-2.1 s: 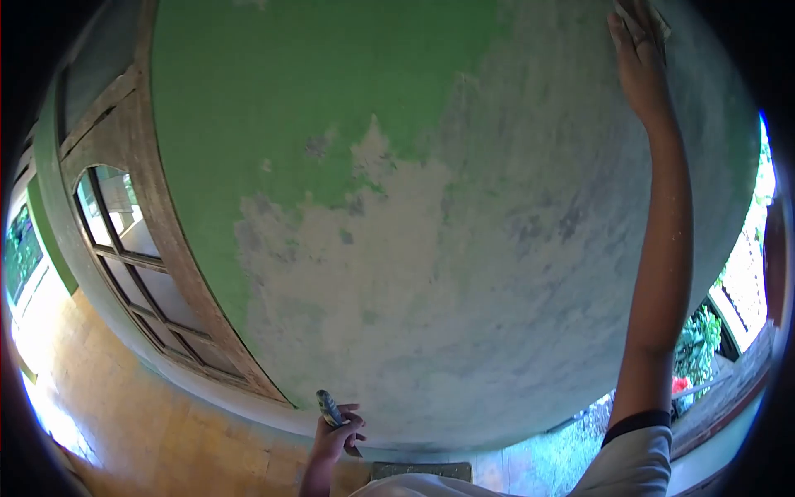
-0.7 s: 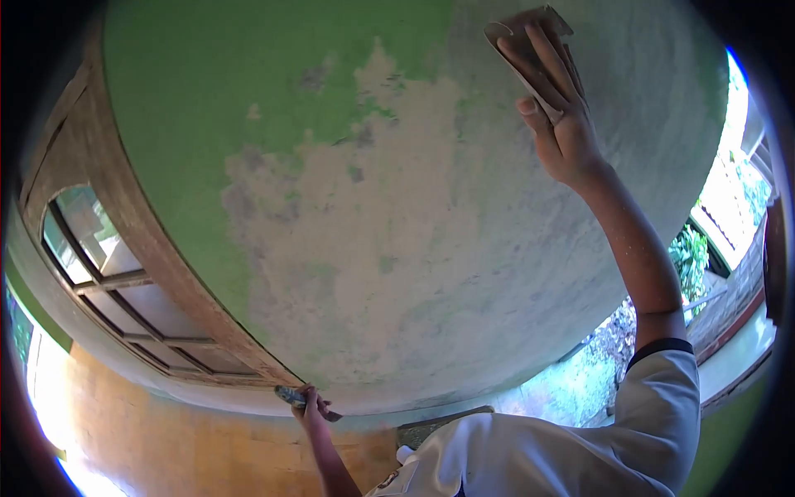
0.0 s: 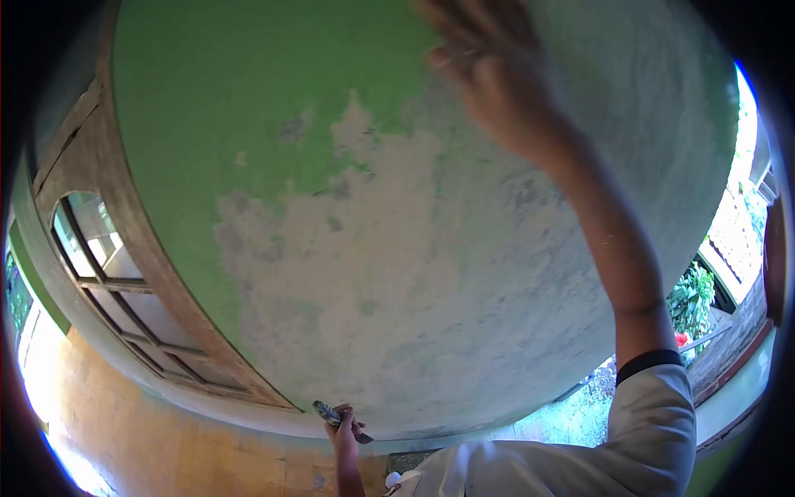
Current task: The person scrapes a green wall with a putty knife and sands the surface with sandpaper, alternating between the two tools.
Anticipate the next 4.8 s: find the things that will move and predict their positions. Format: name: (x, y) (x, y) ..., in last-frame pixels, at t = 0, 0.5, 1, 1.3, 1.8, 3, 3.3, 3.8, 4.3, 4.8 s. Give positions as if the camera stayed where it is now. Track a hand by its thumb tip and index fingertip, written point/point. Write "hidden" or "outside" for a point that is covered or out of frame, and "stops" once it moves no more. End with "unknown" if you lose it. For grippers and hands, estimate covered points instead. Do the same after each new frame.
putty knife with green-yellow handle: (340, 421) (403, 385) (444, 360) (424, 351) (428, 349) (455, 429) (445, 435) (433, 445) (560, 308) (662, 123)
folded sheet of sandpaper: (478, 19) (581, 122) (695, 208) (666, 260) (611, 323) (440, 417) (424, 426) (402, 435) (346, 459) (338, 470)
left hand: (350, 411)/(349, 408) (419, 373)/(414, 369) (458, 346)/(453, 344) (434, 330)/(431, 334) (438, 331)/(433, 332) (449, 419)/(454, 418) (436, 426)/(443, 421) (410, 436)/(419, 433) (349, 462)/(366, 463) (340, 472)/(355, 472)
right hand: (437, 54)/(427, 3) (576, 176)/(566, 139) (680, 214)/(693, 197) (649, 266)/(664, 250) (592, 336)/(607, 315) (471, 408)/(457, 395) (460, 432)/(444, 420) (438, 451)/(423, 425) (583, 312)/(551, 270) (678, 66)/(672, 89)

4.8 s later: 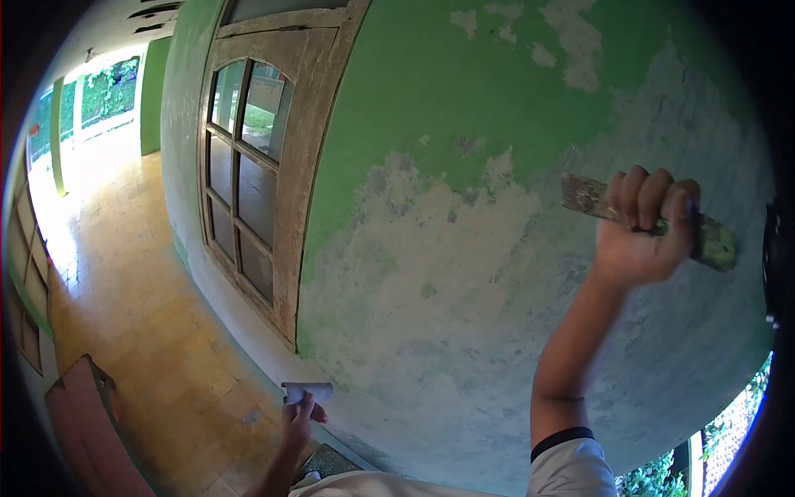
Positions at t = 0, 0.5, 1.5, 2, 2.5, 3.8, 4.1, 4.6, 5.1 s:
putty knife with green-yellow handle: (648, 219) (580, 188) (584, 208) (588, 207) (586, 209) (583, 145) (583, 152) (621, 185) (593, 173)
right hand: (665, 190)/(663, 204) (575, 154)/(586, 175) (570, 169)/(582, 200) (581, 161)/(585, 190) (576, 164)/(583, 193) (578, 102)/(575, 135) (573, 107)/(577, 139) (638, 146)/(628, 181) (580, 132)/(588, 160)

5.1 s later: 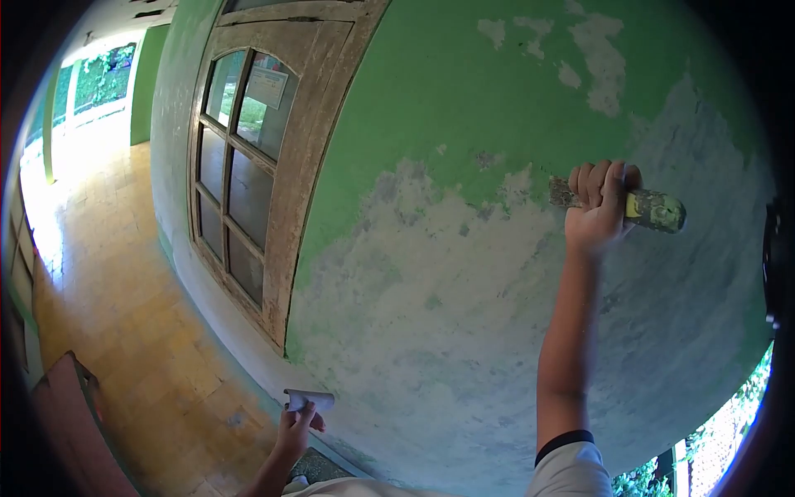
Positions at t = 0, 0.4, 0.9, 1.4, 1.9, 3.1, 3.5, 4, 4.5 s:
putty knife with green-yellow handle: (617, 203) (635, 232) (623, 211) (617, 244) (384, 393) (407, 445) (439, 443) (515, 451) (601, 452)
folded sheet of sandpaper: (309, 401) (308, 401) (310, 405) (307, 408) (323, 424) (375, 441) (405, 440) (489, 444) (547, 432)
left hand: (311, 405)/(317, 414) (309, 405)/(316, 415) (312, 407)/(319, 416) (309, 410)/(316, 420) (324, 424)/(323, 427) (361, 439)/(369, 429) (392, 438)/(397, 430) (475, 441)/(475, 431) (543, 444)/(548, 429)
right hand: (609, 162)/(613, 190) (638, 198)/(629, 221) (626, 177)/(615, 199) (615, 201)/(612, 226) (367, 404)/(377, 396) (391, 448)/(395, 450) (425, 445)/(427, 446) (507, 454)/(507, 444) (596, 452)/(596, 451)

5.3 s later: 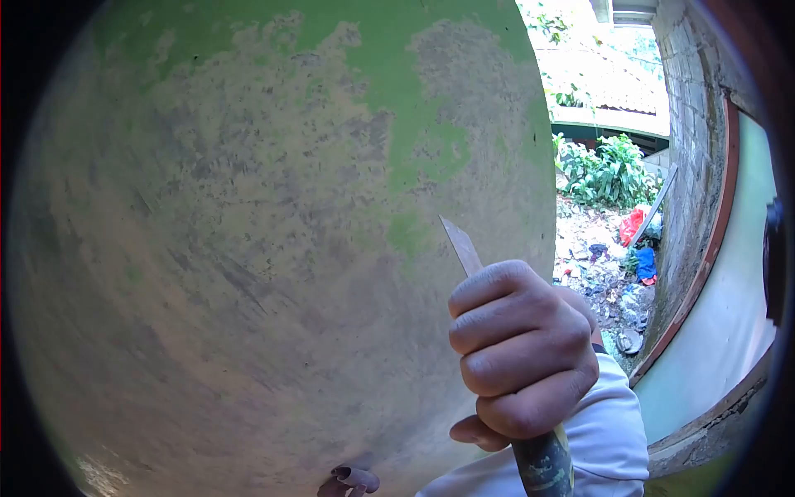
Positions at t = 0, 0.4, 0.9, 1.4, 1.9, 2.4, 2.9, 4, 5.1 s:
putty knife with green-yellow handle: (511, 354) (477, 306) (478, 300) (518, 348) (506, 343) (496, 295) (484, 324) (519, 364) (534, 357)
right hand: (453, 417)/(499, 388) (418, 341)/(470, 319) (420, 297)/(467, 302) (469, 390)/(512, 372) (442, 349)/(502, 333) (426, 325)/(490, 315) (435, 373)/(496, 352) (458, 390)/(516, 379) (448, 339)/(515, 323)

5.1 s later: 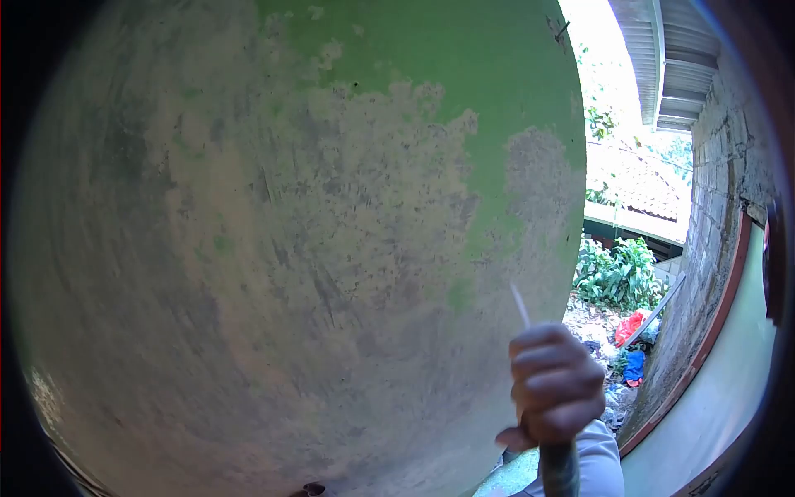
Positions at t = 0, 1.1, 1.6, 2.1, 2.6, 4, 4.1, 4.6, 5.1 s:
putty knife with green-yellow handle: (550, 398) (563, 357) (565, 331) (556, 317) (544, 286) (573, 303) (575, 361) (565, 375) (528, 329)
right hand: (493, 376)/(540, 373) (503, 326)/(545, 327) (519, 347)/(554, 333) (498, 320)/(537, 321) (506, 284)/(541, 298) (510, 273)/(543, 284) (526, 278)/(544, 290) (518, 377)/(543, 367) (489, 352)/(528, 351)

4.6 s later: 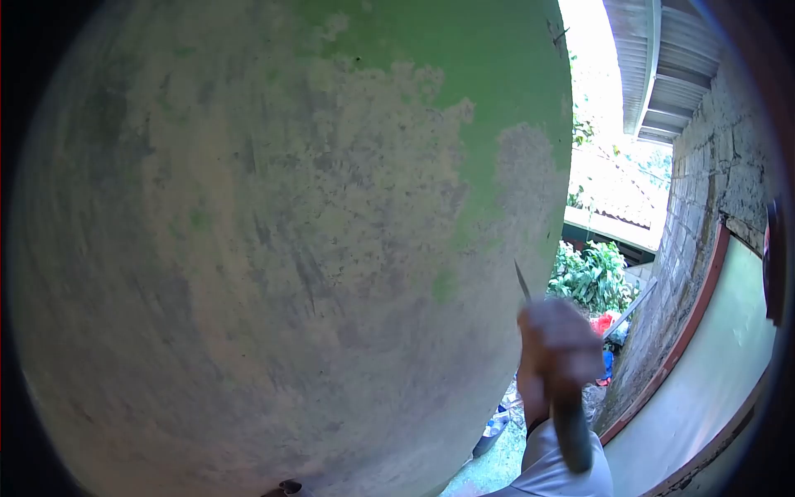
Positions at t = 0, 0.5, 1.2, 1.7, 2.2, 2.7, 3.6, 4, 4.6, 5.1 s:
putty knife with green-yellow handle: (558, 367) (520, 320) (527, 339) (536, 360) (539, 369) (571, 326) outside outside outside outside
folded sheet of sandpaper: (292, 487) (292, 488) (292, 488) (290, 487) (289, 489) outside outside outside outside outside
left hand: outside/(303, 495) outside outside outside/(304, 496) outside/(301, 495) outside outside outside outside outside
right hand: (513, 368)/(534, 359) (481, 343)/(518, 343) (500, 357)/(528, 343) (504, 368)/(535, 351) (492, 357)/(533, 346) (541, 322)/(555, 328) outside outside outside outside

